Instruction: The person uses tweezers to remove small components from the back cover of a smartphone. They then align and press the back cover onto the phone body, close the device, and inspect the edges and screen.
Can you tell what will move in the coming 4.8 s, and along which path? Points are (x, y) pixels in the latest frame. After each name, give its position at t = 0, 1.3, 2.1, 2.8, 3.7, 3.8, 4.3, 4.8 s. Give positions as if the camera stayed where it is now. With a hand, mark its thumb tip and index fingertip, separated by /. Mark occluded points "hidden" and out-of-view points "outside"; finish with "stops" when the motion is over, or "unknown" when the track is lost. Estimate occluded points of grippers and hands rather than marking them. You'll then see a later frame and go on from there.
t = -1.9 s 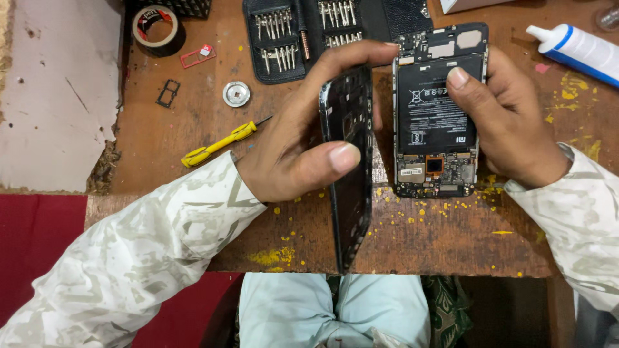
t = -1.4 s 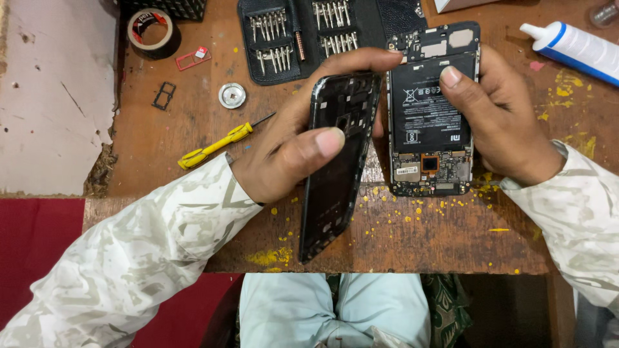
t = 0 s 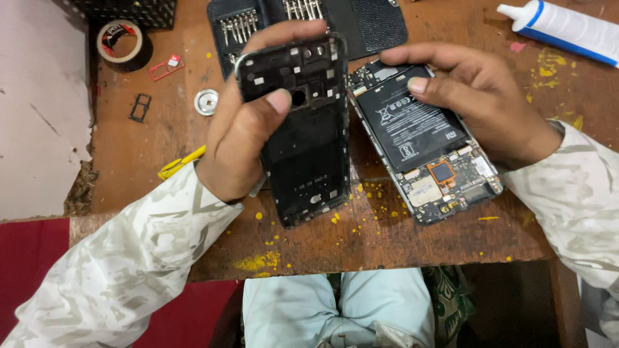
smartphone body with white front: (423, 138) (400, 119) (405, 106) (403, 100) (408, 95) stops
dark phone back cover: (298, 130) (403, 126) (405, 111) (403, 103) (373, 62) (376, 63) (407, 93) (410, 95)
left hand: (288, 102)/(304, 42) (376, 182)/(435, 160) (399, 222)/(409, 116) (392, 212)/(396, 106) (322, 159)/(340, 52) (334, 161)/(345, 52) (384, 214)/(403, 115) (383, 204)/(403, 125)
right hand: (416, 86)/(389, 60) (455, 45)/(406, 29) (447, 56)/outside (474, 34)/(437, 4) (472, 30)/outside (474, 30)/outside (483, 33)/outside (471, 36)/(446, 4)

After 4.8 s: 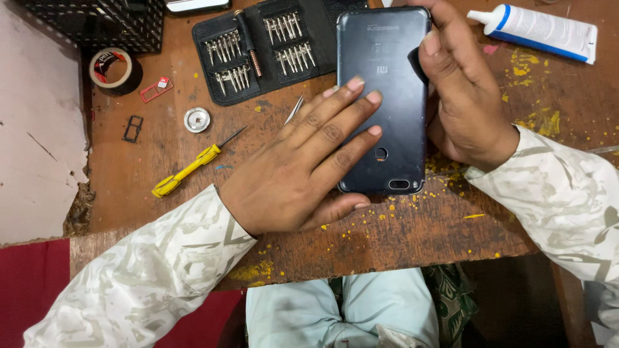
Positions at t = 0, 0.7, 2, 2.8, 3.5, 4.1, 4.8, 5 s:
smartphone body with white front: (383, 102) (391, 149) (369, 131) (383, 139) (387, 137) (362, 160) (356, 138) (365, 148)
dark phone back cover: (383, 101) (388, 141) (381, 87) (387, 125) (388, 128) (367, 122) (347, 116) (364, 136)
left hand: (365, 206)/(378, 129) (358, 187)/(376, 161) (338, 154)/(313, 89) (343, 176)/(323, 102) (335, 165)/(330, 116) (341, 172)/(321, 170) (324, 181)/(337, 127) (325, 184)/(341, 142)
right hand: (434, 44)/(409, 14) (422, 88)/(348, 103) (372, 174)/(355, 127) (377, 164)/(361, 132) (394, 166)/(381, 126) (438, 108)/(419, 124) (410, 129)/(394, 117) (406, 150)/(382, 113)

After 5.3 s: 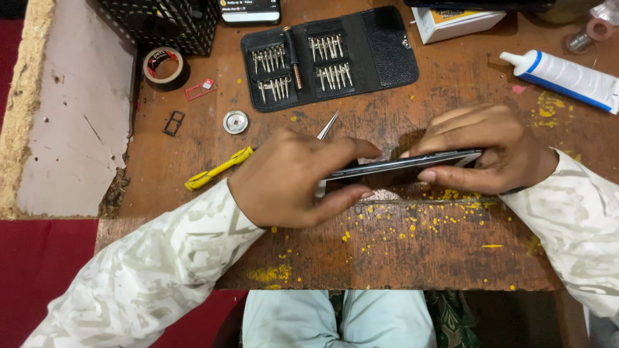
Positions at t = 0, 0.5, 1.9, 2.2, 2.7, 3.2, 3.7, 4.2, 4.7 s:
smartphone body with white front: (399, 169) (404, 166) (418, 136) (417, 143) (403, 163) (403, 183) (398, 182) (409, 173) (411, 190)
dark phone back cover: (399, 163) (404, 162) hidden (422, 173) (403, 163) (403, 183) (398, 182) (409, 173) (411, 191)
left hand: (361, 193)/(372, 155) (361, 189)/(352, 169) (385, 202)/(404, 125) (380, 181)/(385, 137) (369, 179)/(363, 156) (382, 205)/(370, 180) (379, 193)/(366, 181) (376, 190)/(366, 166) (396, 209)/(382, 166)
right hand: (428, 179)/(412, 155) (419, 183)/(403, 153) (465, 126)/(431, 113) (455, 131)/(415, 131) (433, 188)/(413, 158) (417, 196)/(406, 172) (412, 198)/(402, 175) (423, 191)/(403, 155) (413, 207)/(405, 174)

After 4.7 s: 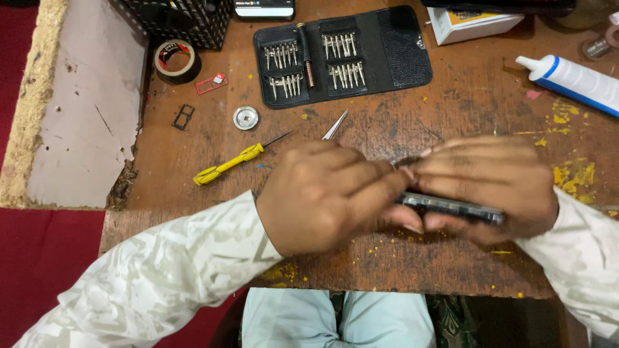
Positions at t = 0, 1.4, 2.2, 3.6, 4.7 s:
smartphone body with white front: (426, 203) (428, 184) (403, 187) (405, 190) (422, 170)
dark phone back cover: (426, 204) (428, 186) (413, 216) (405, 193) hidden
left hand: (410, 223)/(397, 178) (396, 201)/(381, 164) (384, 206)/(390, 172) (392, 202)/(395, 172) (387, 202)/(408, 176)
right hand: (427, 221)/(419, 185) (435, 207)/(429, 168) (419, 233)/(417, 185) (415, 205)/(413, 180) (435, 174)/(426, 155)

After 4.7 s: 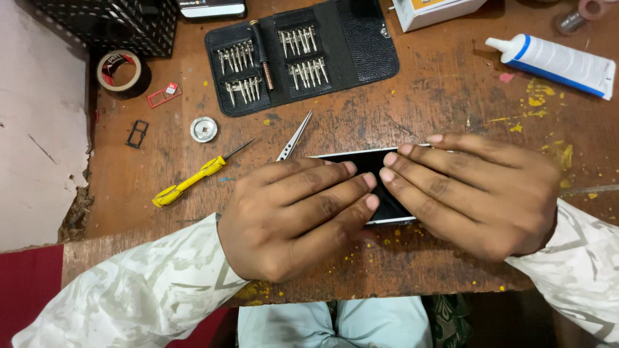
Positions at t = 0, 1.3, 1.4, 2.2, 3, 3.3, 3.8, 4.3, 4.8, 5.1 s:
smartphone body with white front: (387, 186) (367, 184) (368, 187) (377, 178) (386, 173) (388, 171) (376, 193) (376, 174) (375, 196) (369, 180)
dark phone back cover: hidden (367, 186) (369, 189) (377, 178) (386, 169) (386, 163) (376, 193) (375, 171) (375, 196) (368, 178)
left hand: (352, 224)/(369, 197) (342, 214)/(334, 178) (334, 203)/(331, 182) (312, 185)/(335, 117) (334, 189)/(325, 162) (342, 196)/(325, 179) (346, 217)/(340, 190) (343, 205)/(332, 177) (348, 219)/(346, 189) (348, 205)/(334, 166)
right hand: (403, 187)/(391, 167) (393, 187)/(393, 165) (387, 191)/(390, 166) (422, 145)/(404, 139) (456, 164)/(393, 151) (419, 176)/(401, 148) (401, 198)/(383, 169) (396, 183)/(389, 152) (389, 203)/(381, 171) (390, 188)/(392, 162)

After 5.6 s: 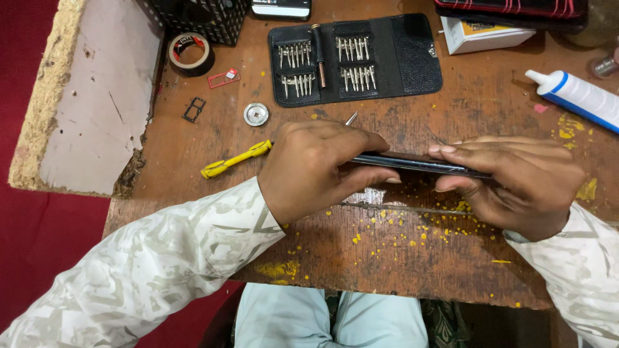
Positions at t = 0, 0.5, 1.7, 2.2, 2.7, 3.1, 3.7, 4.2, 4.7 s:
smartphone body with white front: (421, 166) (440, 157) (453, 161) (467, 152) (470, 161) (463, 177) (462, 180) (454, 197) (443, 206)
dark phone back cover: (421, 163) (440, 155) (442, 139) (457, 131) (460, 139) (453, 156) (451, 157) (445, 170) (436, 182)
left hand: (390, 181)/(378, 148) (386, 175)/(383, 146) (390, 240)/(380, 234) (390, 222)/(383, 218) (397, 212)/(391, 219) (399, 232)/(379, 226) (407, 225)/(387, 225) (400, 228)/(364, 232) (394, 244)/(360, 238)
right hand: (433, 180)/(450, 152) (452, 162)/(467, 116) (487, 160)/(477, 135) (491, 174)/(475, 150) (458, 200)/(442, 186) (453, 208)/(437, 182) (453, 210)/(439, 181) (457, 218)/(444, 186) (446, 230)/(434, 203)

